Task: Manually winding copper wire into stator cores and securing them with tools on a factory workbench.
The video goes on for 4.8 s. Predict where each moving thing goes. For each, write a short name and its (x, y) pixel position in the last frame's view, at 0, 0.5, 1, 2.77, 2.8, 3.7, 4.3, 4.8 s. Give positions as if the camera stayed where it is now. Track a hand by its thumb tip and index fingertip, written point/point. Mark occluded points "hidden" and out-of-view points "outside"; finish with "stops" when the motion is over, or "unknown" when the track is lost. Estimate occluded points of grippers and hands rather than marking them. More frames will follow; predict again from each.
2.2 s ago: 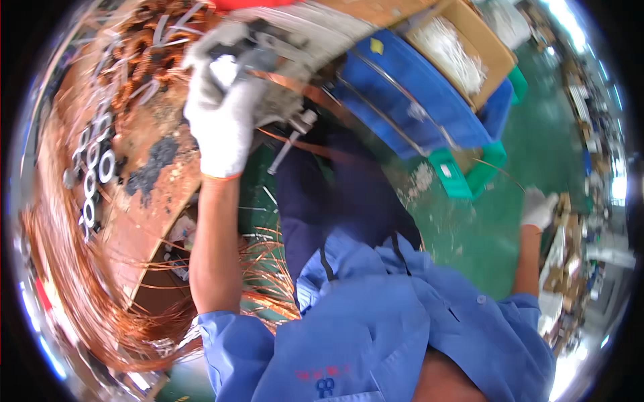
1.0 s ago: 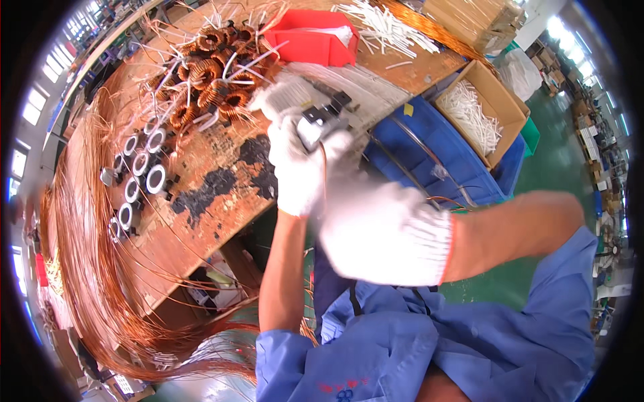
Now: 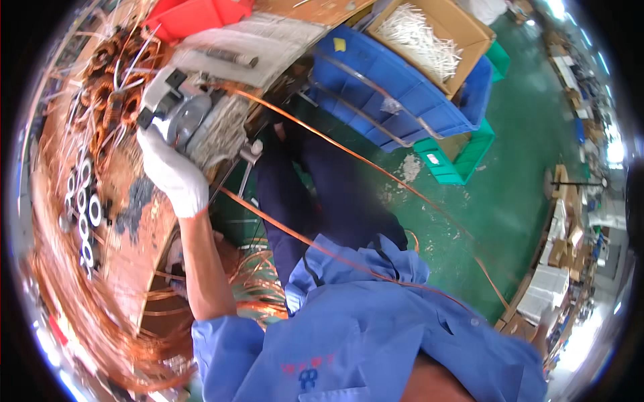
long copper wire strand: (332, 143) (301, 62) (301, 62) (263, 121) (263, 123) (332, 135) (223, 77) (269, 157)
orange-tipped winding hook tool: (227, 56) (227, 56) outside (466, 274) (467, 276) (360, 238) (256, 114) (436, 271)
left hand: (144, 123)/(162, 111) (165, 100)/(183, 86) (172, 100)/(195, 91) (155, 88)/(175, 70) (158, 89)/(176, 69) (296, 187)/(272, 187) outside outside
right hand: (551, 303)/(554, 296) (359, 52)/(360, 40) (334, 28)/(327, 13) (453, 264)/(453, 258) (454, 262)/(455, 255) (367, 225)/(368, 205) (269, 139)/(283, 143) (434, 262)/(436, 259)

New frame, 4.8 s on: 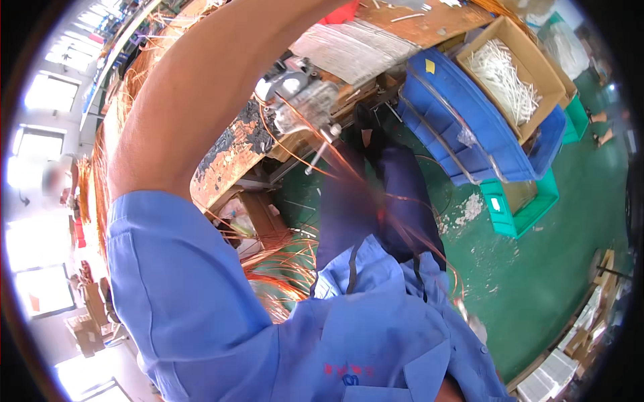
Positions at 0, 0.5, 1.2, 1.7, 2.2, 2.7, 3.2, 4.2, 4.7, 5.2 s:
long copper wire strand: (337, 156) (355, 168) (285, 66) (326, 157) (260, 128) (289, 68) (321, 163) (268, 74) (343, 165) (257, 69)
orange-tipped winding hook tool: (462, 310) (484, 347) (315, 110) (460, 200) (511, 245) (336, 106) (335, 118) (335, 140) (400, 153) (457, 169)
left hand: (422, 1)/outside (321, 164)/(326, 150) outside/(292, 4) outside (268, 63)/(271, 77) (286, 1)/(291, 20) (392, 9)/(367, 3) (313, 12)/(301, 23) (344, 65)/(336, 27) outside/(264, 5)
right hand: (463, 300)/(466, 299) (482, 313)/(484, 307) (322, 130)/(342, 133) (468, 327)/(469, 326) (499, 255)/(495, 256) (333, 137)/(351, 144) (456, 350)/(460, 348) (362, 177)/(370, 174) (488, 310)/(490, 311) (448, 194)/(445, 192)

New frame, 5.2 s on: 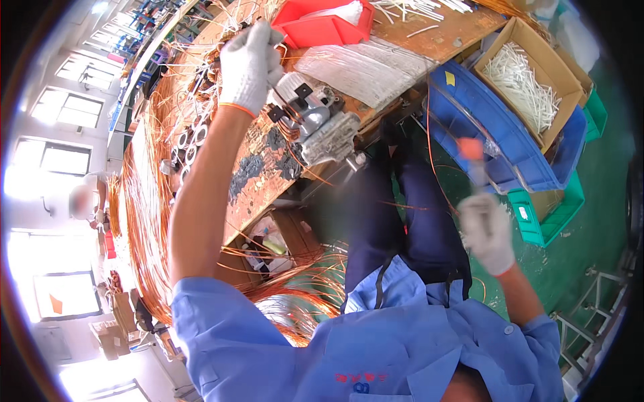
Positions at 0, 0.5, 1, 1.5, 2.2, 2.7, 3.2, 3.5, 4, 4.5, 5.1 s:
long copper wire strand: (280, 98) (345, 160) (392, 230) (284, 101) (328, 191) (406, 194) (303, 88) (279, 105) (338, 208) (279, 94) (340, 197)
orange-tipped winding hook tool: (478, 186) (421, 233) (505, 338) (341, 165) (490, 339) (461, 214) (377, 218) (318, 162) (474, 333) (335, 181) (480, 325)
left hand: (271, 21)/(278, 37) (355, 58)/(328, 64) (350, 186)/(357, 173) (279, 35)/(289, 48) (349, 97)/(329, 47) (344, 170)/(338, 151) (342, 5)/(342, 20) (290, 47)/(292, 63) (356, 134)/(355, 95) (295, 26)/(297, 45) (371, 95)/(361, 46)
right hand: (471, 212)/(467, 210) (428, 255)/(434, 247) (519, 306)/(519, 307) (362, 196)/(369, 220) (492, 345)/(493, 345) (459, 231)/(457, 237) (383, 234)/(390, 252) (343, 205)/(347, 223) (480, 338)/(482, 336) (363, 214)/(364, 235) (485, 327)/(487, 324)

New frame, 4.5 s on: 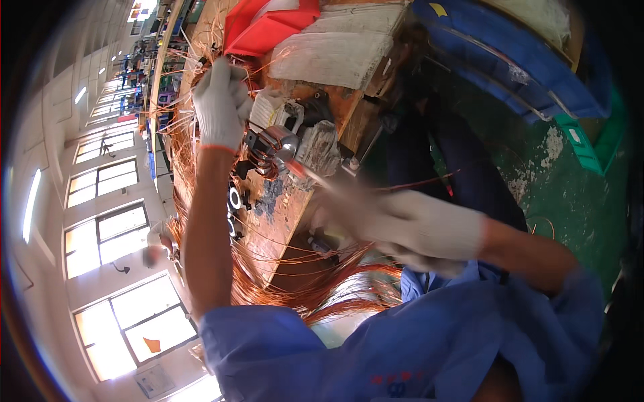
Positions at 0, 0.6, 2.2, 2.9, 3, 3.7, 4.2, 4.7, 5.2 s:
long copper wire strand: (257, 126) (384, 168) (277, 110) (341, 35) (267, 71) (268, 70) (269, 70) (424, 135) (454, 119)
orange-tipped winding hook tool: (337, 194) (548, 280) (479, 176) (307, 221) (324, 190) (573, 160) (324, 195) (550, 200) (580, 257)
left hand: (232, 57)/(246, 72) (330, 97)/(293, 49) (290, 29)/(291, 47) (230, 91)/(250, 103) (229, 87)/(245, 106) (414, 111)/(397, 112) (238, 84)/(243, 101) (323, 144)/(308, 96) (369, 112)/(358, 73)
right hand: (372, 221)/(384, 237) (552, 282)/(554, 277) (497, 211)/(490, 206) (290, 177)/(299, 205) (335, 208)/(342, 230) (577, 183)/(575, 173) (340, 214)/(356, 242) (556, 213)/(562, 212) (581, 248)/(587, 249)

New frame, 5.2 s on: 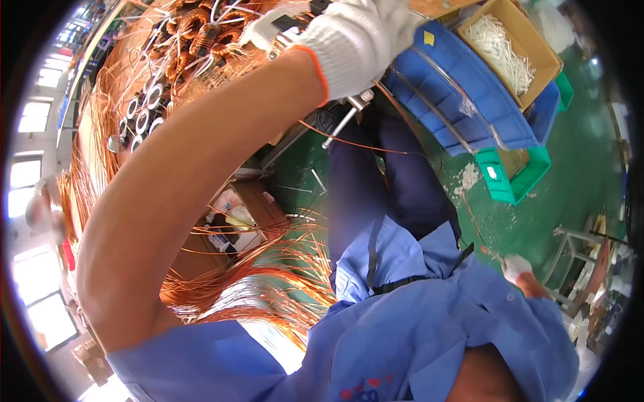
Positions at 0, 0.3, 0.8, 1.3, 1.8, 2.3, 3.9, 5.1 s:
grey ring core with black brackets: (289, 40) hidden hidden hidden (293, 39) (313, 23) (308, 35) (308, 35)
long copper wire strand: (408, 121) (424, 85) (380, 85) (426, 50) (427, 18) (296, 133) (258, 73) (450, 293)
orange-tipped winding hook tool: (500, 260) (540, 187) (461, 75) (367, 108) (447, 38) (319, 152) (423, 88) (423, 361)
metal vise handle: (342, 124) (342, 124) (342, 124) (345, 122) (396, 69) (332, 124) (340, 125) (340, 125)
left hand: (391, 60)/(403, 28) (371, 32)/(363, 22) (385, 34)/(372, 23) (357, 35)/(330, 28) (321, 16)/(307, 3) (314, 25)/(302, 11) (167, 131)/(227, 39) (134, 40)/(182, 4)
right hand: (501, 252)/(506, 254) (505, 193)/(499, 192) (420, 97)/(421, 104) (354, 110)/(329, 117) (399, 41)/(378, 65) (314, 155)/(313, 146) (415, 87)/(405, 92) (479, 343)/(445, 342)

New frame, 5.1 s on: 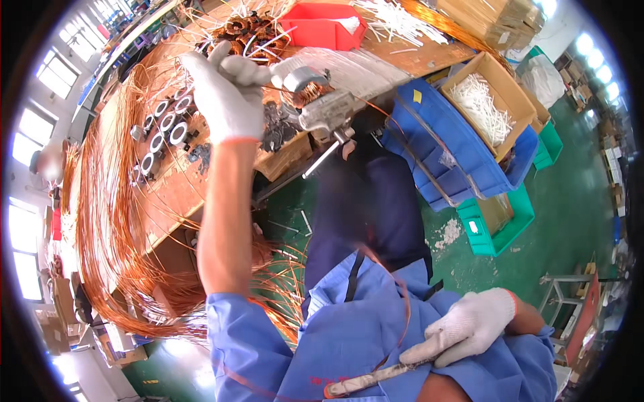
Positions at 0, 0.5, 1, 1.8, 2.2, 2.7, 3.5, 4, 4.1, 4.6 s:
long copper wire strand: (402, 291) (276, 66) (198, 302) (324, 120) (226, 15) (322, 162) (357, 223) (273, 6) (305, 61) (309, 68)
orange-tipped winding hook tool: (382, 375) (365, 143) (383, 358) (391, 218) (349, 180) (419, 265) (429, 303) (313, 125) (360, 174) (321, 117)
left hand: (196, 53)/(232, 39) (265, 12)/(279, 21) (229, 38)/(266, 33) (242, 49)/(251, 57) (249, 1)/(286, 14) (295, 84)/(272, 58) (338, 110)/(341, 76) (274, 34)/(281, 50) (278, 27)/(284, 43) (310, 8)/(313, 31)
right hand: (443, 361)/(405, 355) (394, 182)/(387, 152) (434, 327)/(400, 317) (423, 259)/(401, 238) (373, 220)/(353, 196) (452, 291)/(426, 278) (451, 294)/(429, 286) (330, 139)/(311, 135) (387, 197)/(361, 191) (346, 146)/(321, 142)

